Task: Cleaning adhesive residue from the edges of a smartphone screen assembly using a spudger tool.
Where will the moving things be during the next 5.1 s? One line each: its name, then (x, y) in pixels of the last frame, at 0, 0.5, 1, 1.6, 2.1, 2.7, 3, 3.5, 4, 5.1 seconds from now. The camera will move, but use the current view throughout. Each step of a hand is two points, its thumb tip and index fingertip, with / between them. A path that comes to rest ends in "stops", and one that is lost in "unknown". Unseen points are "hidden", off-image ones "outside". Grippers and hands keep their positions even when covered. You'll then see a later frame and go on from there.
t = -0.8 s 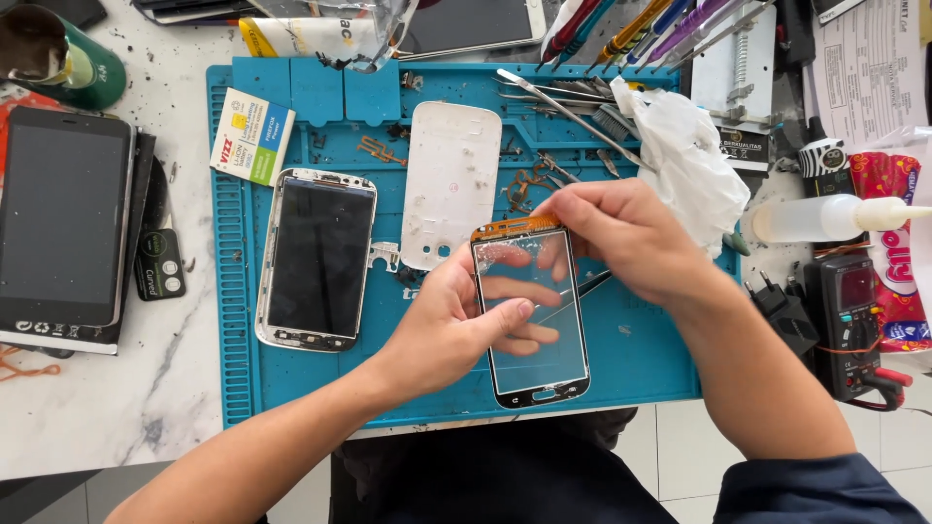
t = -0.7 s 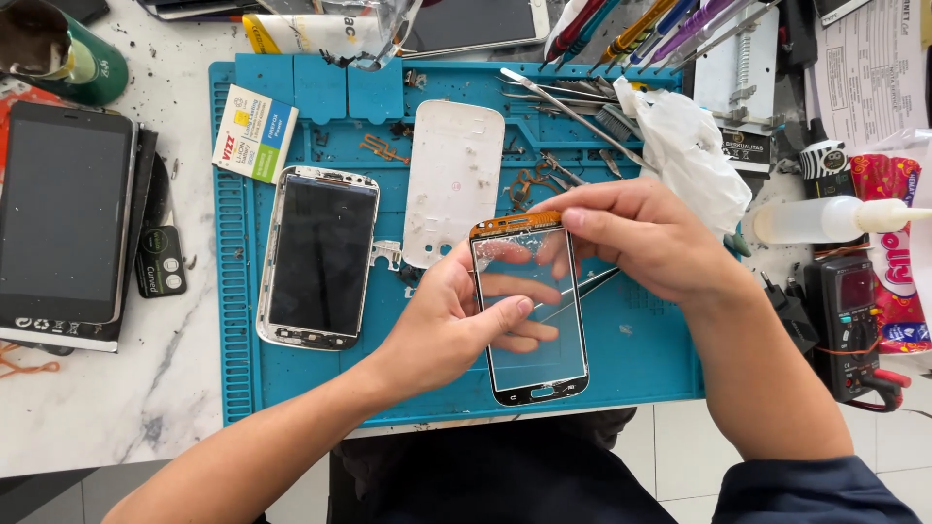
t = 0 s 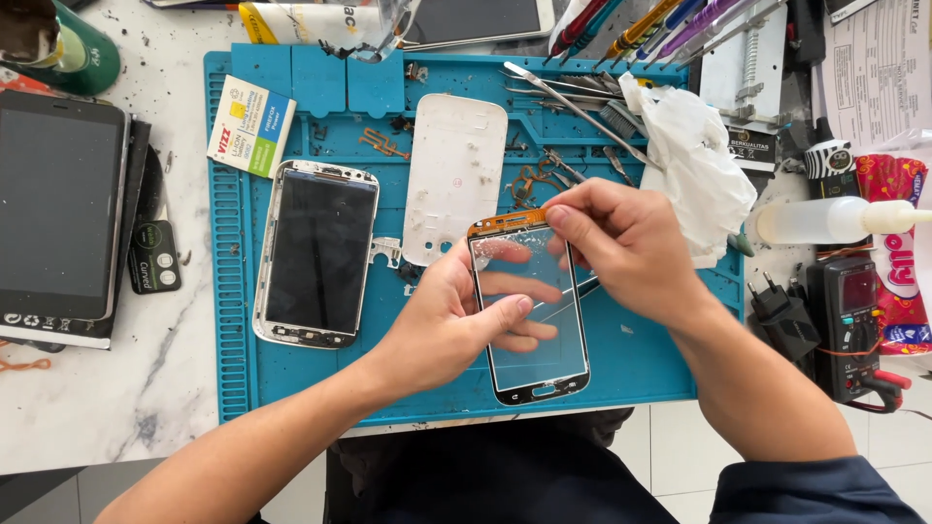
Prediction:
right hand: (553, 215)/(547, 221) (559, 224)/(539, 210) (587, 178)/(577, 184) (590, 178)/(593, 166) (593, 214)/(564, 185) (542, 248)/(535, 231) (524, 234)/(526, 236) (521, 215)/(532, 230) (527, 221)/(536, 230) (528, 252)/(519, 234)

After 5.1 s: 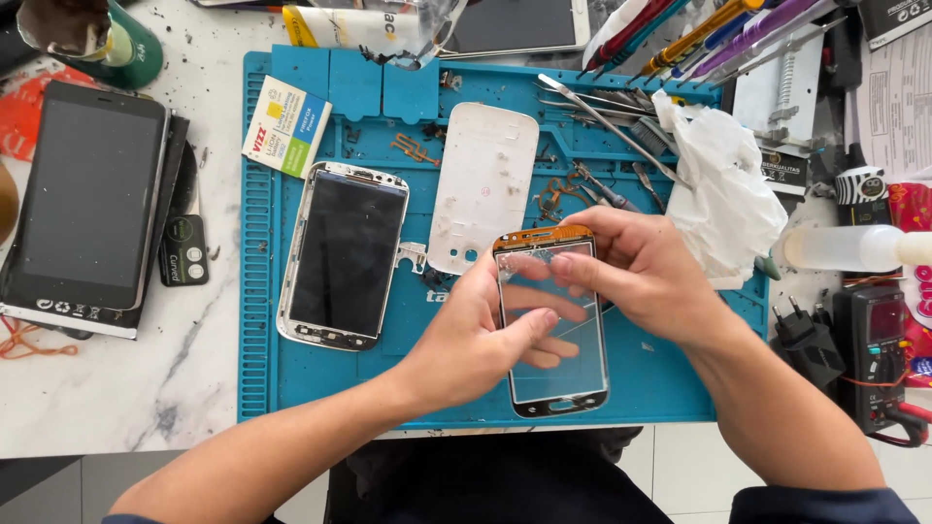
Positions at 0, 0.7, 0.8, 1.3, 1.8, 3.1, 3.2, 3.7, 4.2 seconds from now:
clear phone front glass with orange top strip: (552, 320) (553, 318) (559, 324) (556, 326) (550, 319) (538, 303) (539, 296) (536, 283) (532, 283)
left hand: (554, 311)/(551, 282) (556, 310)/(559, 276) (560, 317)/(556, 284) (560, 316)/(557, 288) (554, 309)/(552, 276) (548, 297)/(542, 254) (547, 303)/(536, 251) (547, 295)/(532, 237) (541, 292)/(537, 234)
right hand: (556, 263)/(546, 244) (552, 258)/(548, 229) (546, 249)/(555, 245) (561, 266)/(547, 234) (562, 270)/(539, 231) (618, 188)/(628, 187) (647, 231)/(618, 182) (597, 361)/(517, 250) (641, 201)/(637, 212)

